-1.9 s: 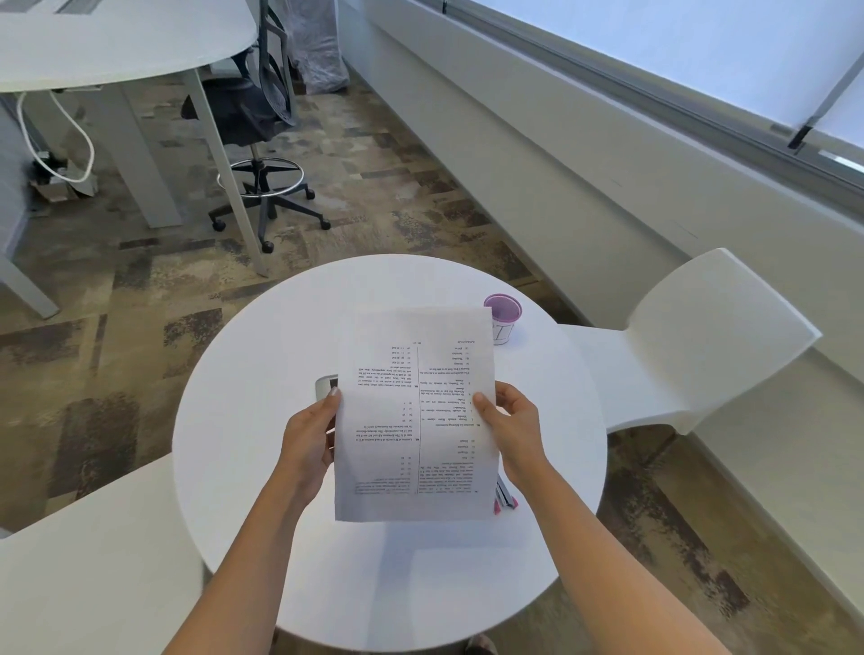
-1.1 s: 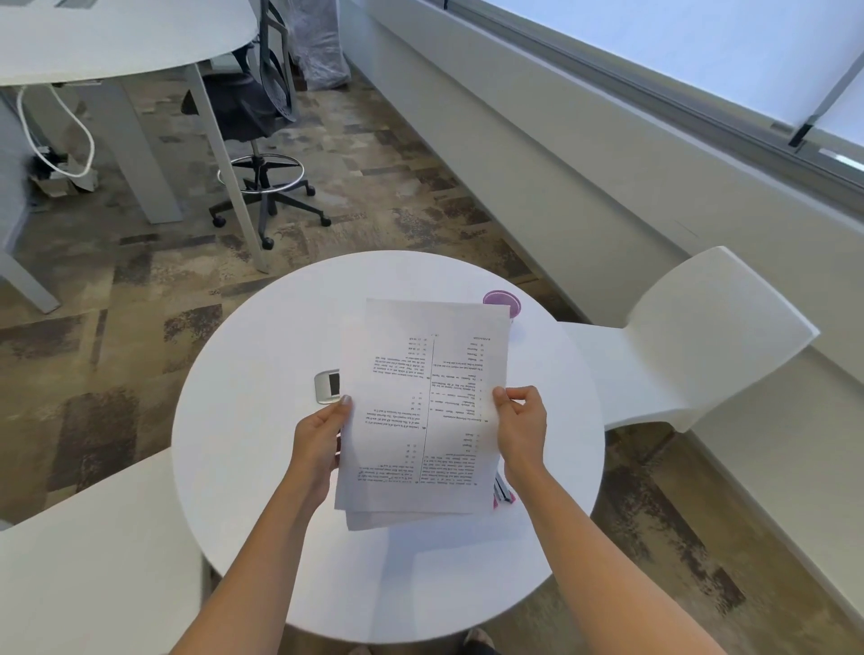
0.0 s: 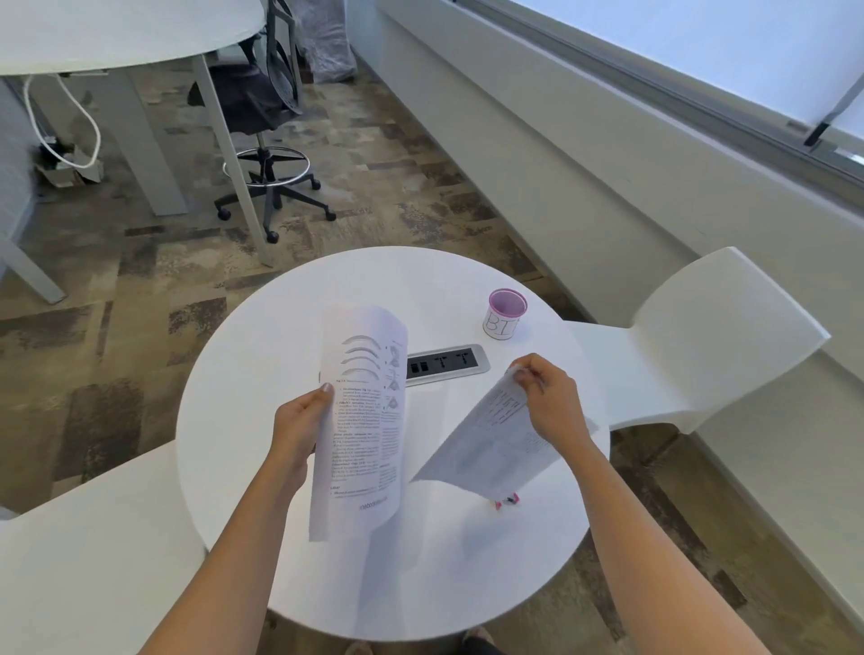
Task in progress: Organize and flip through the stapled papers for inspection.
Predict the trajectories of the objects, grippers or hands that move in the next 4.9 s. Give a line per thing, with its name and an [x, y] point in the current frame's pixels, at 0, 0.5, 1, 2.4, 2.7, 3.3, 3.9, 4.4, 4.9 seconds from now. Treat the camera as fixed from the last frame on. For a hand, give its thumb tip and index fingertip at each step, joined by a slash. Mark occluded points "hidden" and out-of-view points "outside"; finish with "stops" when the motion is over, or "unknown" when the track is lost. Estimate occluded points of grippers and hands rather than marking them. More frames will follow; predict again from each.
two-column printed sheet: [494, 439] [454, 404] [468, 395] [408, 494] [418, 508] [418, 505] [419, 509] [407, 501] [411, 502]
stack of printed papers: [360, 421] [355, 414] [361, 439] [359, 512] [353, 518] [358, 502] [359, 504] [353, 502] [357, 509]
left hand: [331, 385]/[347, 394] [342, 376]/[361, 385] [337, 408]/[348, 414] [345, 483]/[357, 489] [340, 492]/[333, 483] [358, 517]/[326, 493] [361, 532]/[338, 501] [349, 540]/[333, 506] [349, 505]/[332, 490]
right hand: [528, 370]/[510, 375] [517, 382]/[512, 381] [528, 409]/[520, 401] [375, 497]/[343, 476] [442, 516]/[468, 487] [445, 535]/[484, 501] [448, 537]/[475, 500] [430, 537]/[457, 488] [447, 520]/[450, 489]

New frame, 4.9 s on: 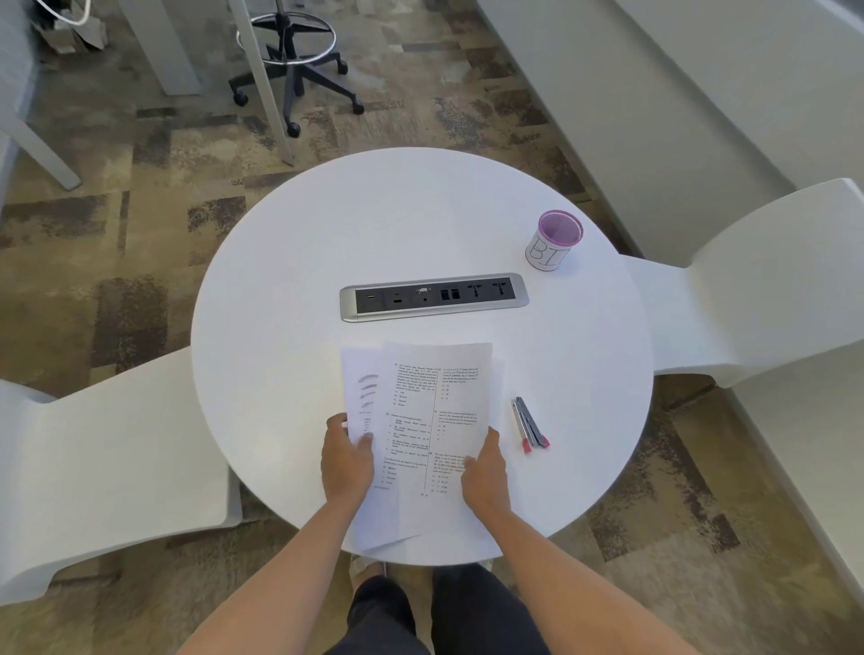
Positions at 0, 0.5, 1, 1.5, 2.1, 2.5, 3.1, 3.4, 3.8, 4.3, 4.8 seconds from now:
two-column printed sheet: [432, 438] [416, 432] [421, 435] [423, 436] [424, 431] [438, 435] [437, 429] [428, 431] [432, 414] [444, 365] [446, 364]
stack of printed papers: [375, 439] [406, 436] [410, 438] [412, 440] [416, 437] [406, 419] [402, 419] [420, 433] [428, 417] [441, 362] [446, 364]
left hand: [367, 434]/[350, 418] [378, 427]/[355, 405] [389, 460]/[364, 432] [393, 459]/[372, 435] [402, 454]/[370, 422] [404, 444]/[404, 427] [408, 442]/[401, 417] [419, 446]/[367, 425] [385, 419]/[381, 402] [398, 352]/[398, 345] [403, 352]/[400, 345]
right hand: [467, 458]/[474, 429] [438, 464]/[461, 420] [457, 473]/[477, 444] [459, 469]/[476, 437] [455, 468]/[471, 435] [451, 465]/[471, 436] [456, 469]/[474, 435] [461, 469]/[474, 433] [473, 428]/[498, 420] [495, 374]/[493, 355] [503, 372]/[494, 357]

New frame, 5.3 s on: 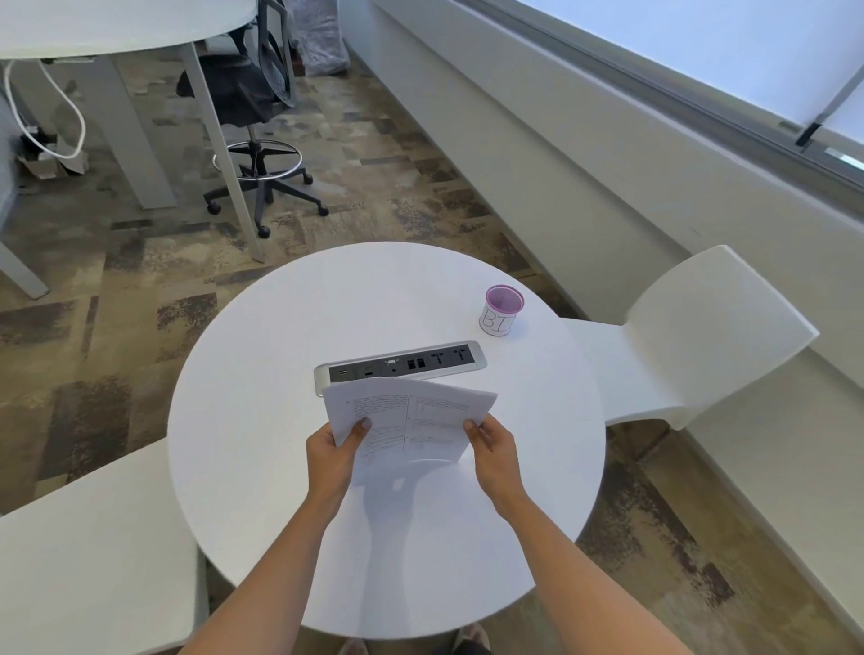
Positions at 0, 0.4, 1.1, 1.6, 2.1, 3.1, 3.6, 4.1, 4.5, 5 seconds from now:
small pink and metal stapler: [497, 475] [497, 475] [497, 475] [499, 478] [479, 477] [507, 421] [502, 434] [503, 444] [508, 447] [529, 430]
left hand: [367, 420]/[368, 420] [364, 430]/[367, 422] [362, 414]/[364, 418] [357, 422]/[354, 424] [360, 419]/[356, 419] [365, 420]/[362, 418] [376, 434]/[368, 423] [379, 439]/[372, 424] [375, 444]/[369, 430] [360, 424]/[356, 429]
right hand: [467, 422]/[456, 410] [472, 424]/[457, 419] [504, 457]/[487, 444] [521, 480]/[483, 468] [489, 480]/[489, 478] [469, 433]/[477, 412] [473, 432]/[475, 422] [477, 438]/[476, 446] [480, 436]/[481, 423] [516, 417]/[509, 414]

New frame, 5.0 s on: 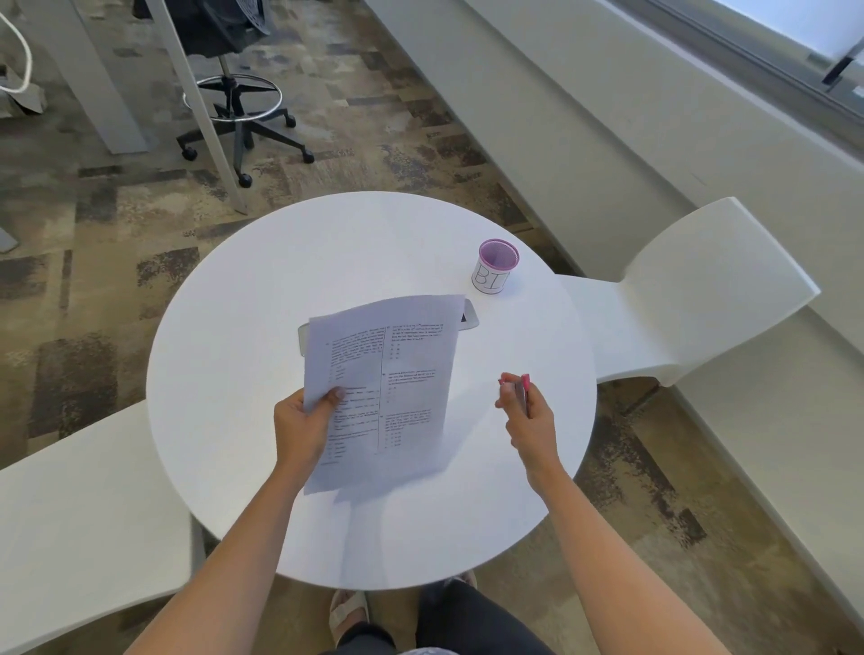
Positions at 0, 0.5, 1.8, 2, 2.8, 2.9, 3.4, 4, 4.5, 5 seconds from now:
two-column printed sheet: [382, 392] [400, 413] [410, 417] [410, 416] [409, 418] [409, 418] [408, 414] [401, 407] [402, 428] [410, 427]
stack of printed papers: [382, 392] [400, 413] [410, 417] [410, 416] [409, 418] [409, 418] [408, 414] [401, 407] [402, 428] [410, 427]
small pink and metal stapler: [518, 393] [522, 396] [541, 379] [541, 377] [538, 375] [537, 376] [535, 380] [538, 367] [508, 399] [503, 391]
left hand: [342, 387]/[339, 392] [355, 389]/[350, 388] [370, 381]/[372, 379] [371, 381]/[374, 380] [369, 382]/[373, 379] [368, 382]/[371, 381] [370, 380]/[371, 382] [369, 388]/[361, 389] [362, 419]/[351, 405] [391, 459]/[384, 418]
right hand: [506, 380]/[498, 376] [505, 395]/[503, 380] [515, 374]/[517, 362] [515, 372]/[518, 358] [511, 374]/[512, 358] [511, 375]/[512, 357] [509, 376]/[510, 361] [538, 360]/[526, 373] [513, 395]/[498, 403] [500, 391]/[507, 390]

